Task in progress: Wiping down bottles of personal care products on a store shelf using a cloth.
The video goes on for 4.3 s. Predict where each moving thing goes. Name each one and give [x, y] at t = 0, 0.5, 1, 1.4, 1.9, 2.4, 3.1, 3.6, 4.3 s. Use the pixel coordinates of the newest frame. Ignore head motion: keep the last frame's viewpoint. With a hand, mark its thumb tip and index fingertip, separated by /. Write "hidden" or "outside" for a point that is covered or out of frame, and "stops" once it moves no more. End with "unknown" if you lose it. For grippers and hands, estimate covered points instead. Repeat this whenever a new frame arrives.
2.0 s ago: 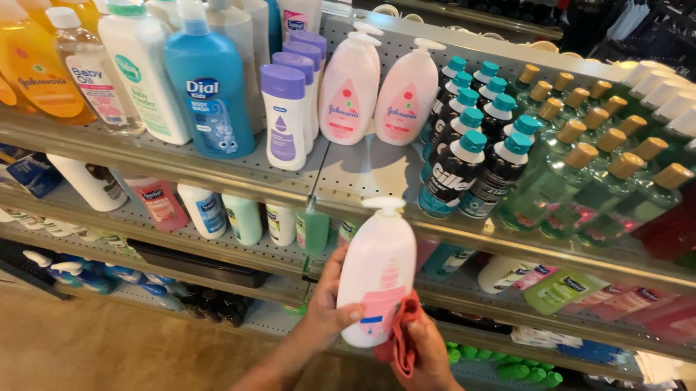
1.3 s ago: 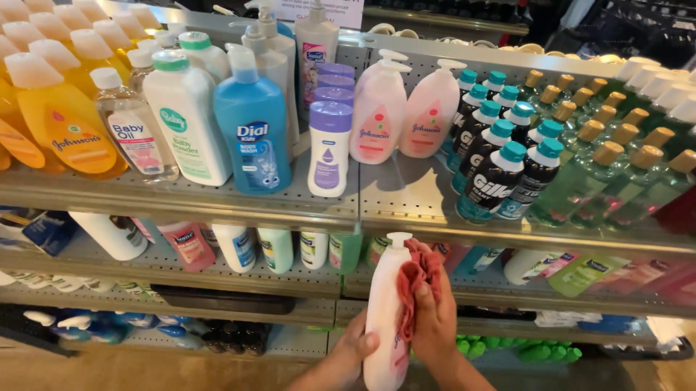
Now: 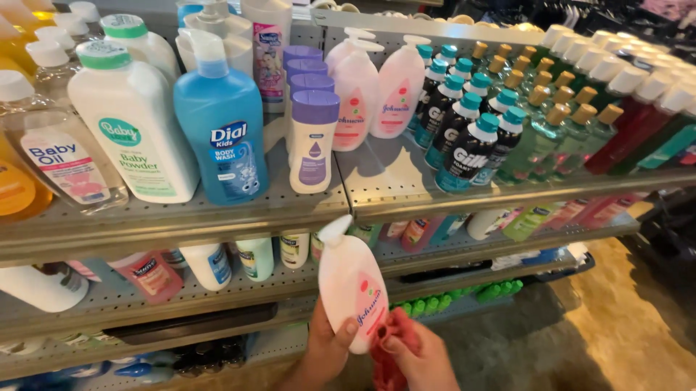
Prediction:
pink Johnson's lotion pump bottle: [352, 289] [440, 172] [385, 105] [373, 101] [375, 108] [375, 110] [390, 136] stops
pink Johnson's lotion pump bottle: [398, 90] [398, 90] [398, 90] [398, 90] [398, 90] [398, 90] [417, 83] [430, 77] [533, 74]
red cloth: [391, 348] [460, 202] [400, 132] [384, 128] [393, 126] [393, 129] [435, 96] [431, 94] [524, 156]
left hand: [353, 324]/[343, 286] [430, 210]/[427, 169] [377, 152]/[347, 115] [375, 157]/[342, 115] [389, 185]/[371, 166] [390, 176]/[368, 161] [446, 45]/[445, 13] [420, 71]/[430, 56] [548, 76]/outside
right hand: [390, 343]/[385, 331] [434, 217]/[445, 176] [384, 150]/[402, 118] [369, 142]/[389, 113] [377, 144]/[391, 112] [378, 144]/[389, 119] [418, 94]/[425, 83] [421, 110]/[435, 88] [520, 180]/[513, 136]

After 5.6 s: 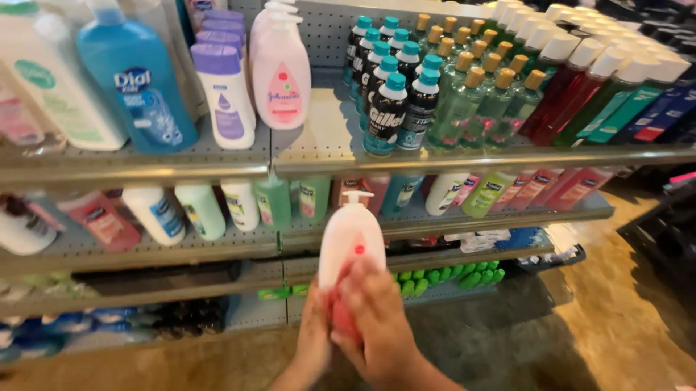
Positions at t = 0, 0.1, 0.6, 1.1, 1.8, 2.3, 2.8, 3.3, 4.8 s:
pink Johnson's lotion pump bottle: [352, 261] [351, 271] [378, 300] [395, 303] [428, 319] [435, 331] [437, 347] [452, 364] [428, 353]
red cloth: [346, 304] [351, 329] outside [410, 388] [481, 325] [479, 341] [483, 333] [503, 304] [466, 341]
left hand: [317, 295]/[331, 270] [318, 306]/[332, 277] [357, 350]/[355, 311] [365, 351]/[368, 311] [410, 343]/[406, 310] [415, 367]/[414, 328] [423, 386]/[416, 343] outside/[440, 358] [420, 350]/[425, 310]
right hand: [329, 334]/[339, 286] [355, 349]/[347, 313] outside/[392, 380] outside/[403, 366] [481, 332]/[474, 319] [477, 349]/[484, 314] [476, 341]/[476, 307] [497, 324]/[496, 299] [472, 349]/[454, 307]

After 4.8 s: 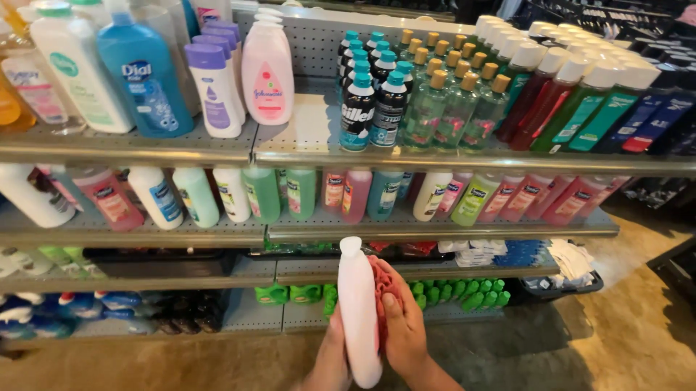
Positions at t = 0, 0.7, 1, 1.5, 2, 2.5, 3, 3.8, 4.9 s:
pink Johnson's lotion pump bottle: [359, 313] [344, 279] [356, 315] [334, 283] [267, 232] [194, 207] [143, 204] [217, 203] [201, 187]
red cloth: [381, 291] [353, 296] [339, 269] [293, 272] [207, 269] [129, 257] [180, 241] [245, 201] [164, 214]
left hand: [345, 303]/[361, 274] [311, 278]/[352, 273] [326, 302]/[365, 295] [292, 297]/[330, 295] [214, 245]/[262, 242] [148, 218]/[202, 211] [113, 223]/[157, 193] [202, 215]/[207, 179] [169, 195]/[189, 181]
right hand: [383, 296]/[375, 263] [352, 312]/[342, 305] [341, 296]/[330, 275] [300, 294]/[288, 266] [203, 282]/[195, 250] [129, 269]/[133, 239] [184, 226]/[189, 213] [239, 197]/[252, 180] [160, 230]/[168, 196]

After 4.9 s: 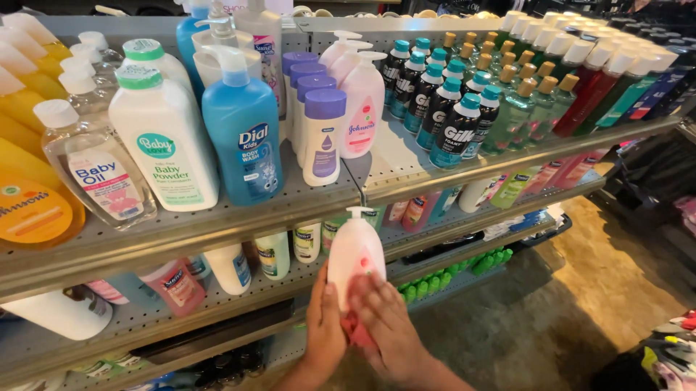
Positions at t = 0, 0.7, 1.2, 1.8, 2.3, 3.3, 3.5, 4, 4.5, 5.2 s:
pink Johnson's lotion pump bottle: [357, 269] [375, 294] [360, 283] [377, 306] [347, 280] [337, 295] [375, 310] [367, 282] [384, 244] [432, 210]
red cloth: [357, 320] [399, 280] [393, 326] [397, 309] [349, 345] [384, 340] [387, 311] [353, 341] [405, 294] [458, 246]
left hand: [329, 291]/[331, 263] [349, 307]/[351, 277] [346, 286]/[342, 270] [369, 311]/[364, 285] [320, 293]/[351, 283] [343, 321]/[327, 261] [367, 337]/[366, 287] [333, 350]/[358, 296] [380, 276]/[373, 243] [449, 234]/[392, 211]
right hand: [359, 340]/[353, 298] [392, 290]/[415, 242] [389, 321]/[390, 294] [396, 307]/[392, 274] [344, 363]/[355, 304] [381, 348]/[378, 308] [380, 329]/[397, 272] [354, 356]/[354, 309] [405, 305]/[403, 260] [449, 255]/[439, 220]

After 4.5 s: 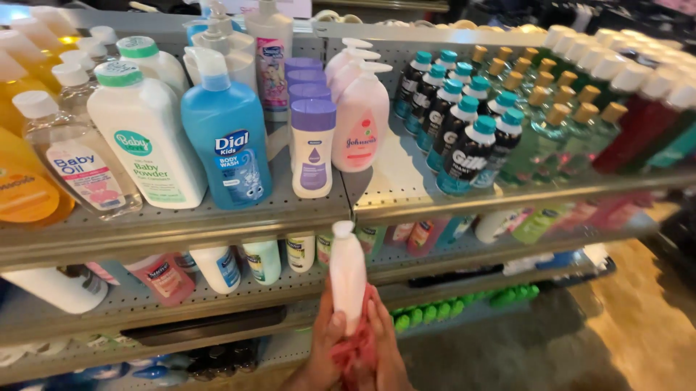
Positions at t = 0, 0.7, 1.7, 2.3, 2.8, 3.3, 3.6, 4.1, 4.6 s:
pink Johnson's lotion pump bottle: [348, 280] [404, 250] [363, 131] [358, 126] [362, 125] [371, 132] stops
red cloth: [359, 342] [437, 291] [387, 161] [383, 158] [385, 157] [509, 165] [488, 187] [525, 234] [506, 236]
black Gillette shaving foam can: [467, 156] [467, 156] [467, 156] [467, 156] [467, 156] [467, 156] [455, 150] [482, 195] [459, 259]
left hand: [340, 316]/[342, 275] [425, 277]/[364, 244] [371, 185]/[341, 143] [369, 188]/[343, 146] [373, 185]/[351, 151] [457, 178]/[447, 148] [437, 181]/[433, 154] [495, 231]/[467, 190] [456, 261]/[460, 246]
right hand: [355, 356]/[365, 302] [425, 300]/[419, 259] [380, 168]/[380, 127] [378, 162]/[378, 126] [384, 161]/[385, 130] [505, 164]/[517, 141] [483, 187]/[486, 167] [523, 233]/[513, 205] [494, 251]/[502, 213]

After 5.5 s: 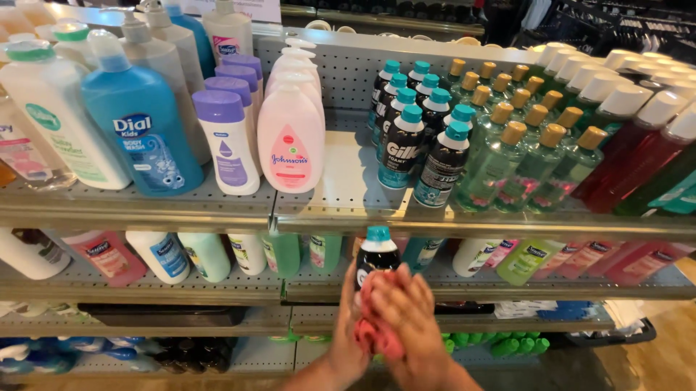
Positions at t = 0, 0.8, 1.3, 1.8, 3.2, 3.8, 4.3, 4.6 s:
red cloth: [376, 317] [421, 282] [387, 295] [375, 323] [412, 323] [372, 320] [422, 294] [364, 314]
black Gillette shaving foam can: [376, 277] [386, 305] [384, 313] [359, 265] [366, 271] [358, 274] [379, 298] [365, 268]
left hand: [358, 300]/[361, 262] [386, 313]/[389, 267] [381, 294]/[389, 263] [358, 276]/[347, 240] [361, 282]/[357, 241] [347, 276]/[350, 240] [385, 308]/[381, 262] [352, 269]/[351, 241]
right hand: [377, 336]/[372, 294] [409, 282]/[402, 248] [387, 308]/[385, 270] [378, 330]/[380, 294] [417, 315]/[410, 277] [393, 294]/[376, 269] [419, 296]/[422, 274] [364, 325]/[379, 278]

